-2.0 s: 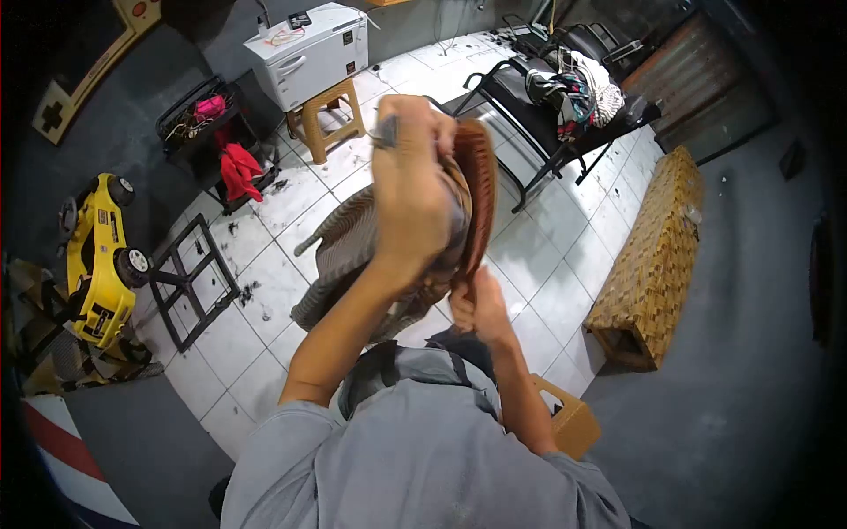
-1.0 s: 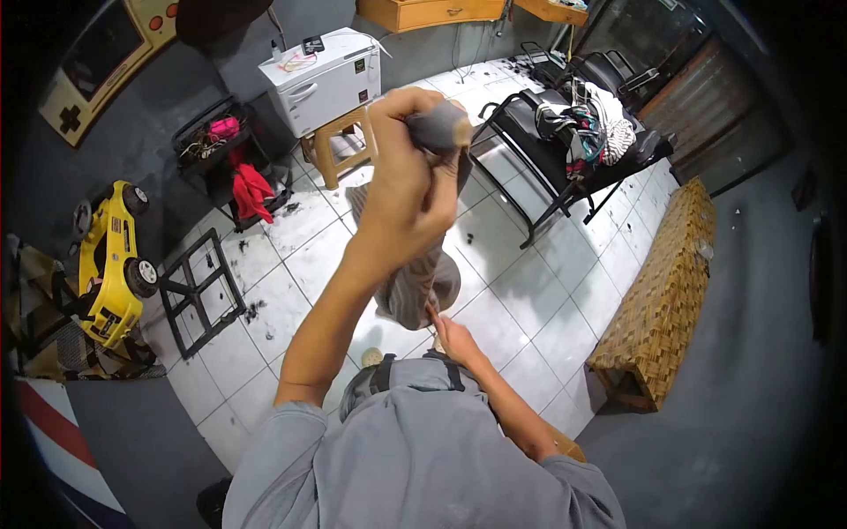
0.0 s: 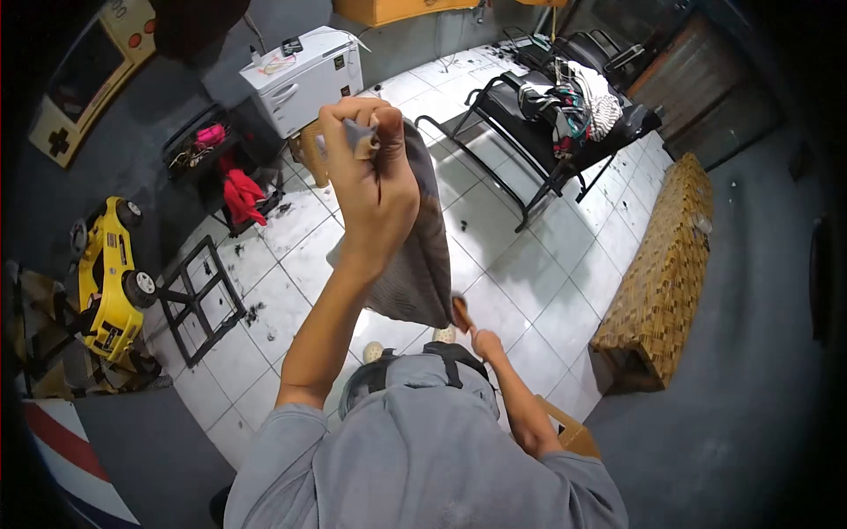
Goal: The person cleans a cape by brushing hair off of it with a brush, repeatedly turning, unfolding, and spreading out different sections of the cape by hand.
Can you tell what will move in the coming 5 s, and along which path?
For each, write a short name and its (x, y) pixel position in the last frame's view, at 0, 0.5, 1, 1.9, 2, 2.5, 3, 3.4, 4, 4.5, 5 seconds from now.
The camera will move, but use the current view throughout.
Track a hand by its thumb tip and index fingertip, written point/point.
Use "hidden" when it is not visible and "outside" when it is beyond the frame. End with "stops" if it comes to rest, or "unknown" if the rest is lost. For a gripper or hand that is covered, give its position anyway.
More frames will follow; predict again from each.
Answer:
grey and gold patterned barber cape: (418, 245) (460, 263) (447, 258) (483, 256) (483, 269) (485, 242) (505, 259) (512, 261) (496, 231) (495, 283) (502, 262)
brown wooden hand brush: (462, 315) (442, 277) (500, 250) (557, 209) (517, 208) (488, 289) (450, 294) (537, 250) (476, 346) (521, 233) (500, 294)
left hand: (397, 111)/(386, 120) (485, 127)/(456, 112) (484, 179)/(488, 116) (524, 157)/(506, 127) (531, 170)/(520, 119) (533, 163)/(537, 118) (508, 91)/(510, 119) (521, 162)/(521, 112) (521, 144)/(507, 105) (565, 162)/(561, 116) (522, 167)/(529, 97)
right hand: (470, 327)/(476, 339) (442, 296)/(438, 301) (510, 287)/(496, 310) (540, 265)/(515, 280) (512, 271)/(490, 282) (496, 318)/(492, 329) (461, 320)/(462, 321) (533, 294)/(522, 304) (479, 349)/(482, 357) (502, 296)/(487, 295) (500, 320)/(496, 332)

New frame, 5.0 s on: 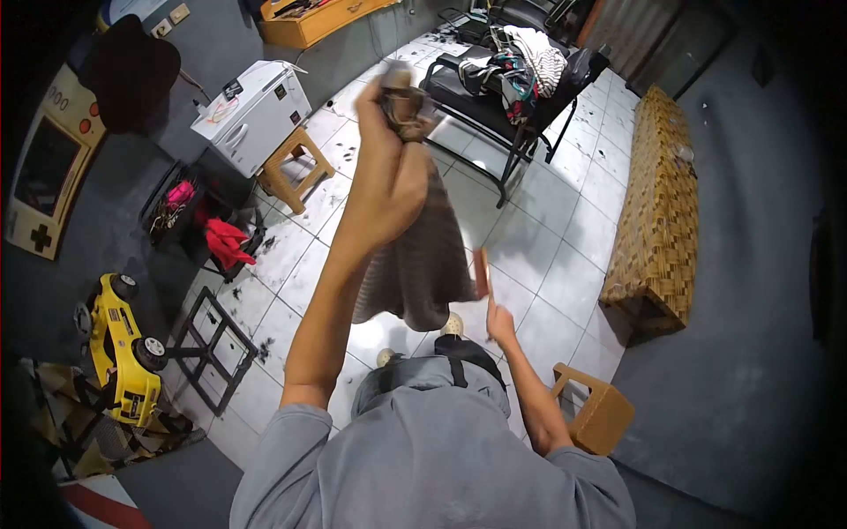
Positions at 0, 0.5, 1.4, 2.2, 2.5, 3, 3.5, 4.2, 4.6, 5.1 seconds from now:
grey and gold patterned barber cape: (421, 251) (436, 257) (413, 256) (430, 305) (432, 313) (430, 301) (436, 249) (418, 289) (410, 300) (399, 284)
brown wooden hand brush: (483, 275) (449, 303) (447, 309) (519, 229) (534, 220) (507, 223) (672, 193) (614, 215) (472, 333) (647, 244)
left hand: (415, 151)/(399, 80) (447, 136)/(454, 106) (390, 149)/(375, 131) (431, 286)/(421, 241) (369, 285)/(384, 257) (322, 278)/(327, 262) (298, 235)/(287, 221) (303, 267)/(306, 237) (355, 364)/(354, 351) (301, 268)/(251, 252)
right hand: (489, 301)/(489, 313) (451, 308)/(452, 307) (461, 336)/(468, 341) (463, 293)/(464, 289) (499, 299)/(517, 299) (546, 281)/(539, 259) (619, 240)/(623, 221) (572, 268)/(573, 255) (504, 360)/(503, 358) (580, 257)/(579, 235)

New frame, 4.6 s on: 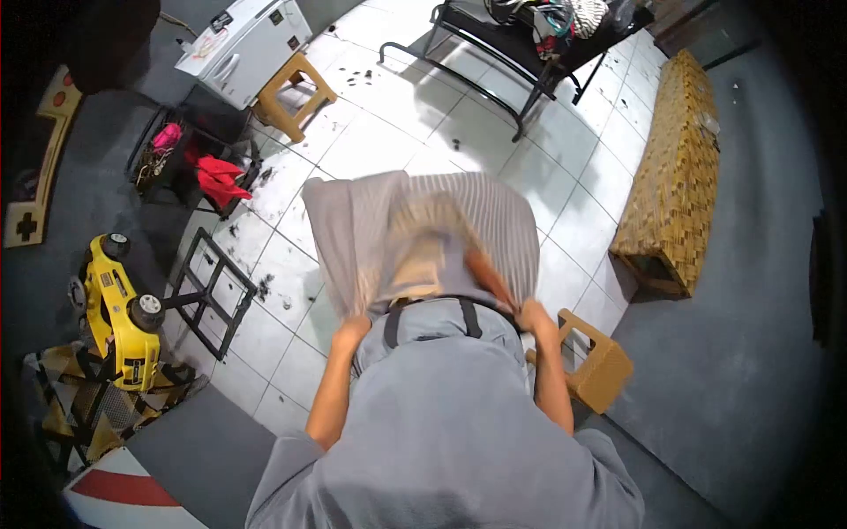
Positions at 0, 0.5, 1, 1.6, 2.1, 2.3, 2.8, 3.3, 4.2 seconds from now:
grey and gold patterned barber cape: (423, 241) (432, 245) (414, 247) (452, 248) (478, 239) (465, 247) (414, 261) (435, 250) (508, 273)
brown wooden hand brush: (490, 280) (704, 234) (515, 265) (687, 222) (724, 261) (657, 239) (531, 192) (527, 166) (634, 164)
left hand: (361, 309)/(360, 294) (303, 224)/(236, 212) (357, 331)/(350, 332) (378, 253)/(356, 218) (364, 222)/(361, 199) (396, 252)/(397, 235) (368, 240)/(380, 211) (386, 285)/(422, 217) (470, 287)/(451, 219)
right hand: (521, 313)/(520, 310) (631, 228)/(635, 204) (521, 314)/(518, 311) (612, 263)/(597, 241) (650, 267)/(648, 253) (571, 260)/(583, 249) (474, 284)/(486, 278) (476, 250)/(479, 231) (600, 276)/(585, 239)

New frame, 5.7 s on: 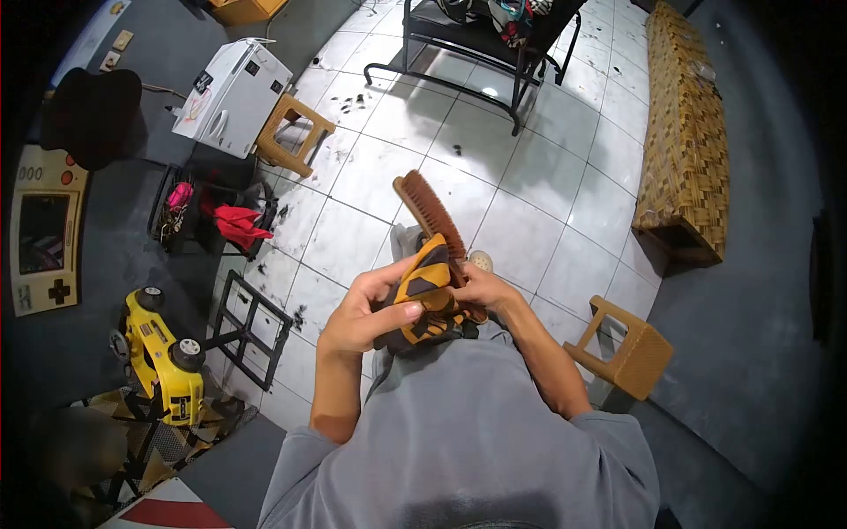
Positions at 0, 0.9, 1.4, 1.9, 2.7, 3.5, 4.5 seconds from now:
grey and gold patterned barber cape: (426, 294) (433, 270) (438, 286) (442, 308) (428, 265) (436, 291) (433, 272)
brown wooden hand brush: (431, 218) (576, 178) (511, 299) (519, 289) (629, 170) (519, 291) (514, 270)
left hand: (419, 309)/(435, 257) (330, 266)/(333, 242) (364, 340)/(377, 326) (373, 349)/(387, 338) (327, 254)/(331, 230) (380, 358)/(378, 354) (391, 335)/(392, 330)
right hand: (444, 293)/(433, 285) (554, 230)/(557, 225) (527, 351)/(535, 345) (521, 344)/(525, 347) (584, 224)/(584, 219) (531, 340)/(539, 339) (539, 299)/(540, 297)

